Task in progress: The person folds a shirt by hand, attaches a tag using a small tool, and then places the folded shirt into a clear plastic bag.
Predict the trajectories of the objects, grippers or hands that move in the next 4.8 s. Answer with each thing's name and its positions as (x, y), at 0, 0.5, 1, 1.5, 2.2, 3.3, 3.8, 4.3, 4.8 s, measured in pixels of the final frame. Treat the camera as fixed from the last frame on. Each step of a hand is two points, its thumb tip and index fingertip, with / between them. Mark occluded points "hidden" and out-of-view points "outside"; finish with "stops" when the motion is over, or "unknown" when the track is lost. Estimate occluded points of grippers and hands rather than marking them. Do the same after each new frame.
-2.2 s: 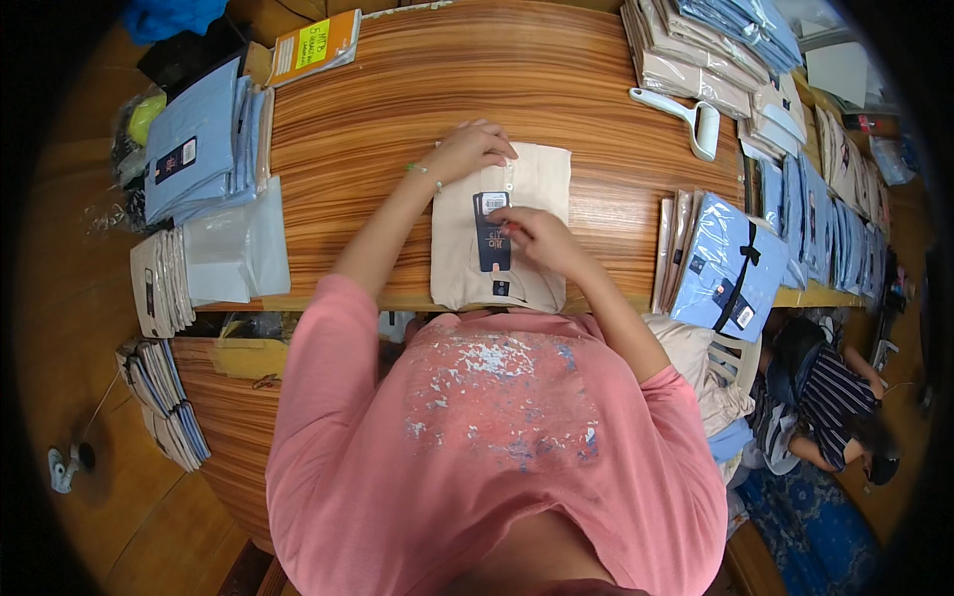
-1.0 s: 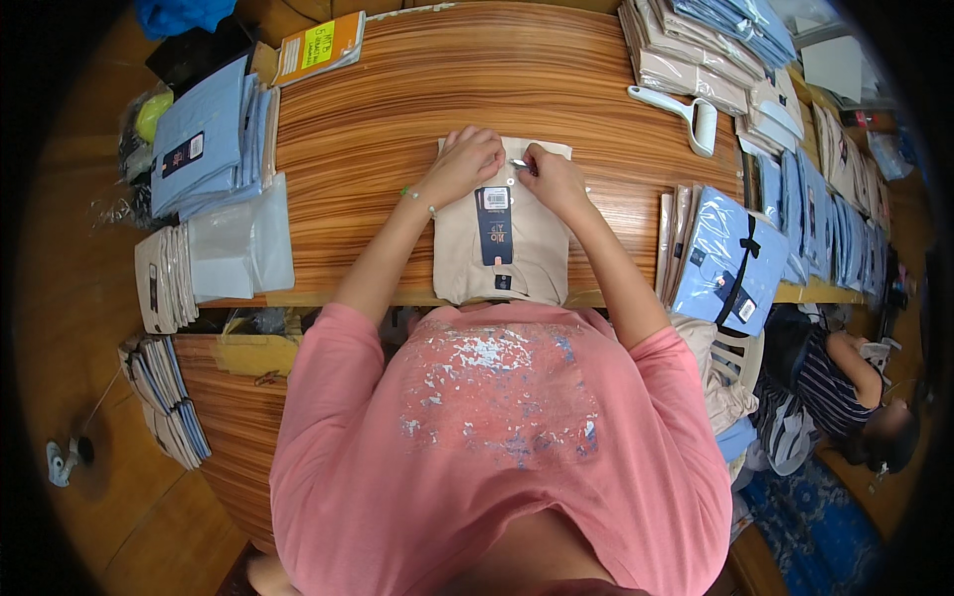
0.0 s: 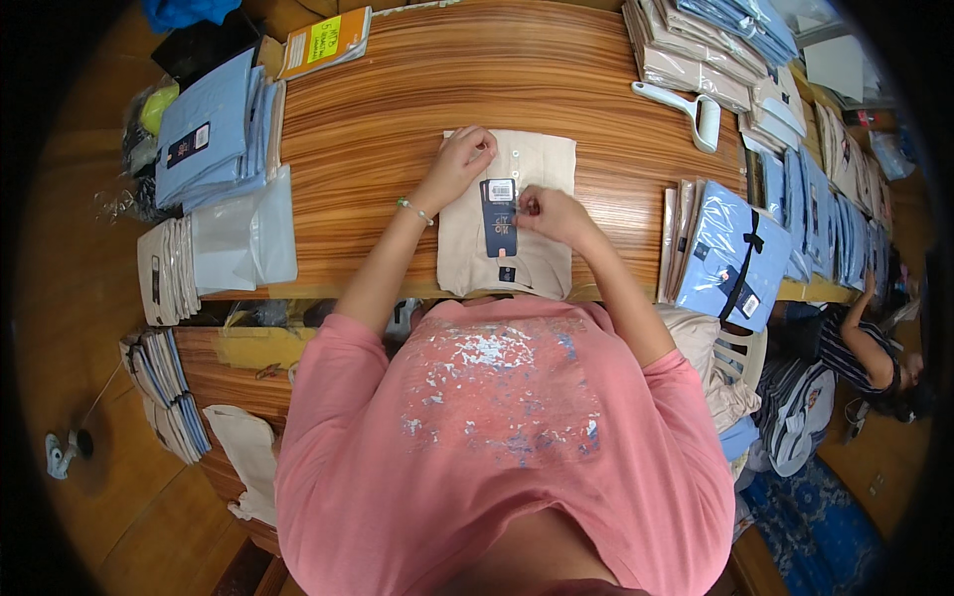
navy hang tag: (499, 218) (499, 218) (499, 218) (482, 220) (531, 212) (553, 203) (550, 205) (538, 215) hidden
small thread snips: (526, 209) (543, 231) (621, 184) (638, 170) stops
clear plastic bag: hidden hidden hidden hidden hidden (242, 246) (248, 238) (252, 227) (238, 246)
left hand: (493, 152)/(488, 151) (497, 175)/(492, 176) (430, 264)/(431, 246) (483, 224)/(470, 202) (501, 270)/(501, 266) (276, 223)/(260, 220) (252, 215)/(238, 215) (204, 227)/(209, 224) (220, 238)/(223, 236)
right hand: (517, 218)/(522, 201) (536, 245)/(534, 226) (610, 190)/(624, 172) (496, 232)/(494, 213) (529, 227)/(526, 223) (573, 200)/(581, 172) (559, 189)/(571, 153) (544, 184)/(543, 166) (233, 242)/(220, 230)

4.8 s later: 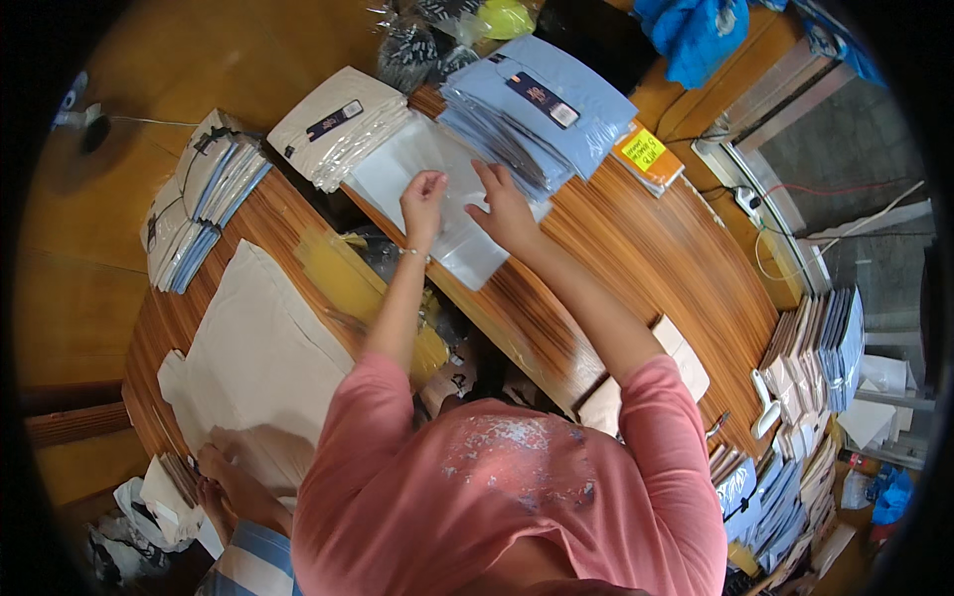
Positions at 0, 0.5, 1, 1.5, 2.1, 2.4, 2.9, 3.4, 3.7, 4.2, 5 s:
clear plastic bag: (450, 201) (448, 197) (449, 197) (446, 146) (629, 229) (697, 302) (726, 351) (723, 320) (720, 329) (702, 309) (686, 343)
left hand: (446, 176)/(446, 176) (454, 177)/(439, 163) (445, 194)/(440, 193) (399, 145)/(405, 146) (564, 212)/(556, 163) (632, 249)/(616, 243) (724, 356)/(732, 339) (698, 325)/(695, 334) (689, 304)/(689, 306) (656, 308)/(654, 303) (622, 351)/(626, 340)
right hand: (476, 204)/(476, 181) (479, 205)/(471, 186) (484, 225)/(461, 202) (472, 214)/(470, 172) (700, 217)/(684, 223) (751, 312)/(740, 315) (744, 353)/(742, 347) (749, 352)/(745, 344) (723, 366)/(717, 361) (697, 362)/(695, 360) (670, 408)/(670, 410)

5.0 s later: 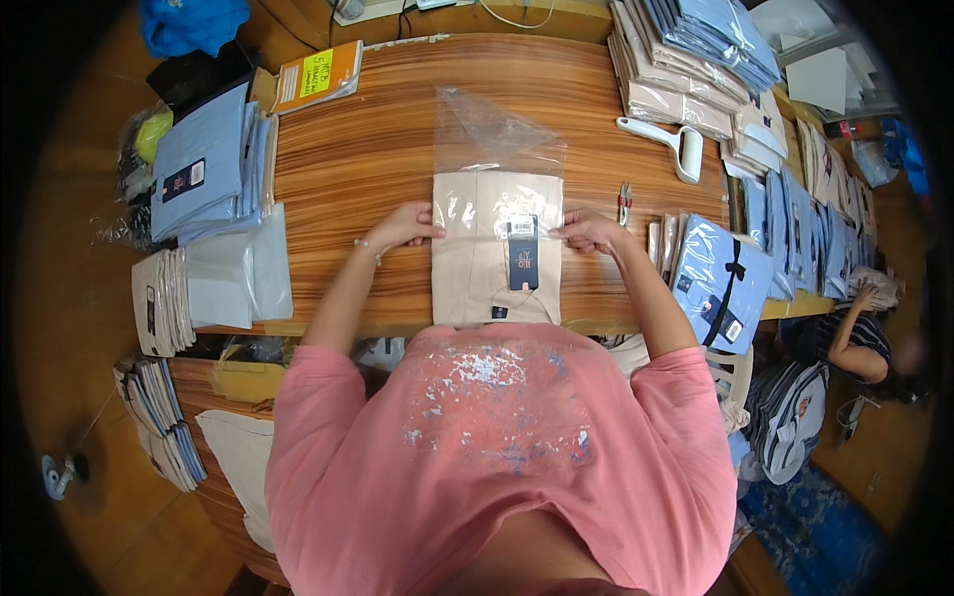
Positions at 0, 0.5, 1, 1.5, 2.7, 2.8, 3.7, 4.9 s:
folded beige shirt: (496, 249) (486, 251) (481, 254) (488, 185) (505, 167) (504, 165) (487, 161) (499, 163)
navy hang tag: (523, 253) (512, 252) (509, 252) (508, 168) hidden hidden hidden hidden
clear plastic bag: (498, 167) (485, 237) (481, 250) (488, 197) (506, 177) (506, 175) (496, 170) (505, 174)
left hand: (444, 234)/(447, 219) (441, 319)/(442, 313) (437, 333)/(441, 332) (438, 253)/(422, 224) (502, 262)/(505, 250) (502, 264)/(505, 250) (495, 280)/(494, 256) (507, 284)/(505, 252)
right hand: (552, 235)/(556, 236) (551, 313)/(554, 314) (548, 320)/(554, 328) (544, 248)/(543, 250) (520, 245)/(510, 232) (522, 244)/(512, 230) (512, 221)/(507, 196) (520, 217)/(518, 191)

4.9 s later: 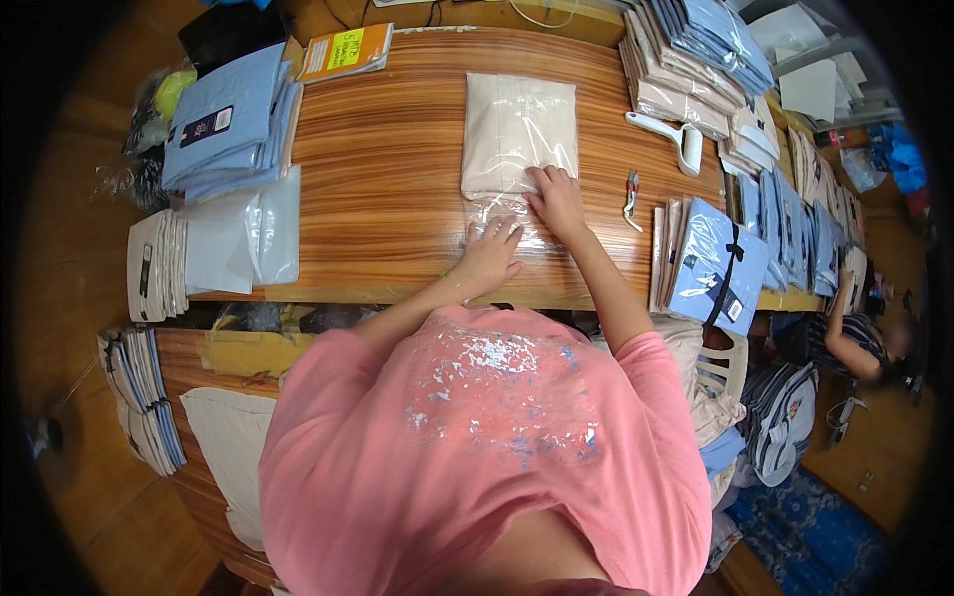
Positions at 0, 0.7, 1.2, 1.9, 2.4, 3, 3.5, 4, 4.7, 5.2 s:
left hand: (517, 259)/(516, 228) (459, 226)/(466, 221) (464, 238)/(473, 229) (537, 231)/(555, 215) (537, 230)/(553, 214) (534, 236)/(554, 214) stops
right hand: (531, 195)/(530, 171) (462, 246)/(462, 242) (515, 274)/(514, 263) (500, 272)/(498, 266) (505, 285)/(502, 277) (510, 291)/(503, 275) (481, 260)/(481, 256) (475, 268)/(470, 261) (526, 256)/(520, 249) (529, 268)/(527, 262)

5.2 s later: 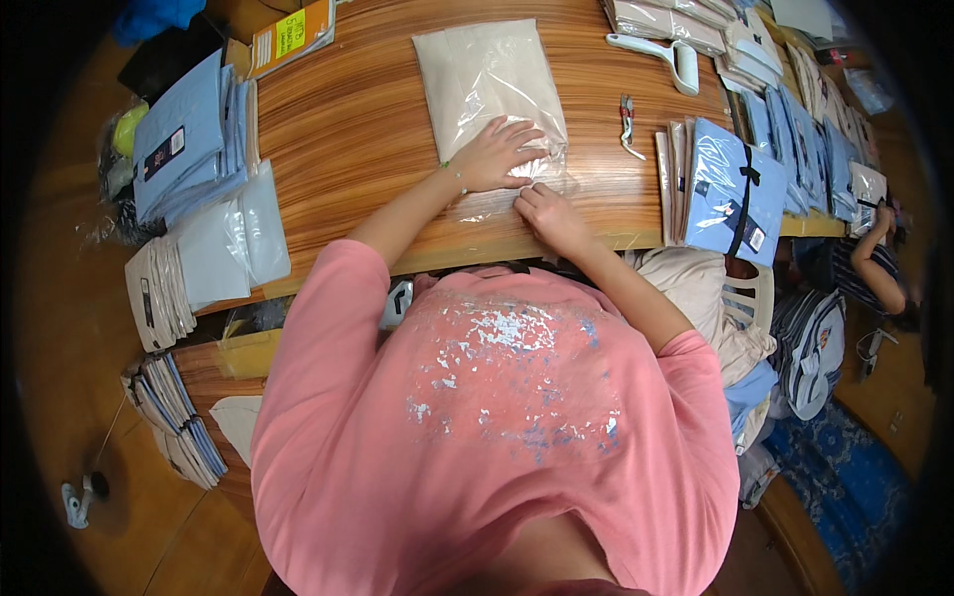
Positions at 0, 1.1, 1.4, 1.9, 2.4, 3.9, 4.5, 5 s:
left hand: (530, 182)/(547, 153) (530, 182)/(545, 151) (530, 184)/(545, 153) (534, 176)/(545, 151) (551, 188)/(566, 179) (548, 191)/(566, 180) (441, 171)/(449, 162) (442, 180)/(446, 171)
right hand: (528, 215)/(525, 209) (555, 206)/(551, 198) (556, 211)/(552, 203) (558, 219)/(553, 210) (557, 228)/(551, 217) (580, 229)/(578, 219) (591, 214)/(583, 205) (579, 177)/(568, 167)

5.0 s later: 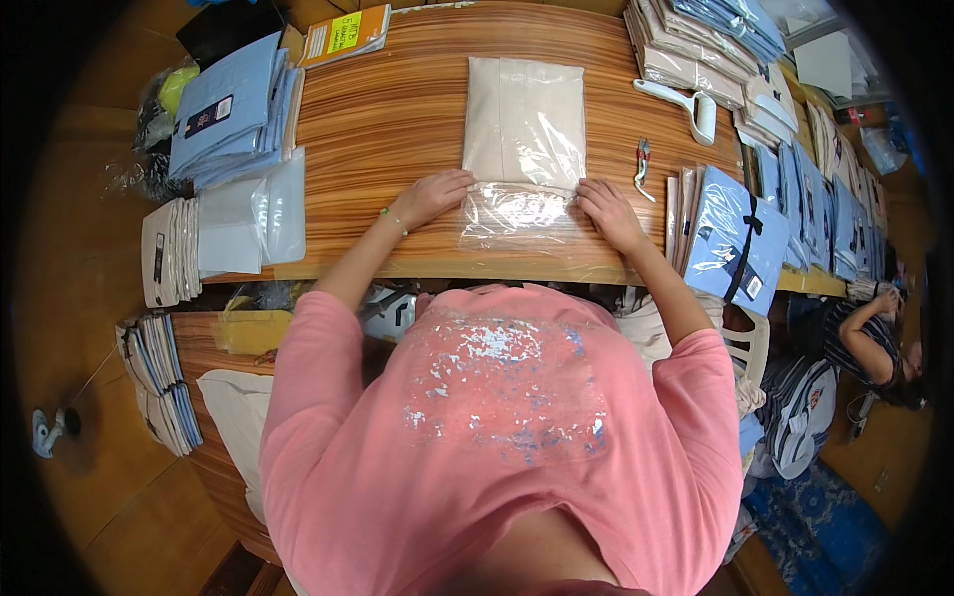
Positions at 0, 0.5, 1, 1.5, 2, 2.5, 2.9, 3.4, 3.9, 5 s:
folded beige shirt: (525, 124) (524, 124) (522, 120) (529, 115) (541, 109) (546, 112) (545, 110) (544, 109) (541, 111) (548, 109)
clear plastic bag: (523, 143) (524, 125) (522, 121) (529, 117) (541, 111) (546, 112) (545, 110) (544, 109) (541, 111) (548, 109)
left hand: (462, 196)/(467, 189) (471, 167)/(467, 169) (466, 137)/(469, 148) (480, 107)/(484, 112) (491, 93)/(491, 98) (492, 89)/(490, 97) (492, 89)/(490, 93) (497, 92)/(489, 102) (502, 103)/(488, 106) (496, 120)/(480, 93)
right hand: (590, 212)/(581, 201) (584, 171)/(588, 180) (578, 143)/(579, 148) (578, 146)/(578, 149) (582, 147)/(581, 151) (583, 146)/(576, 147) (589, 128)/(584, 130) (597, 123)/(592, 127) (589, 129)/(593, 131) (590, 148)/(609, 127)

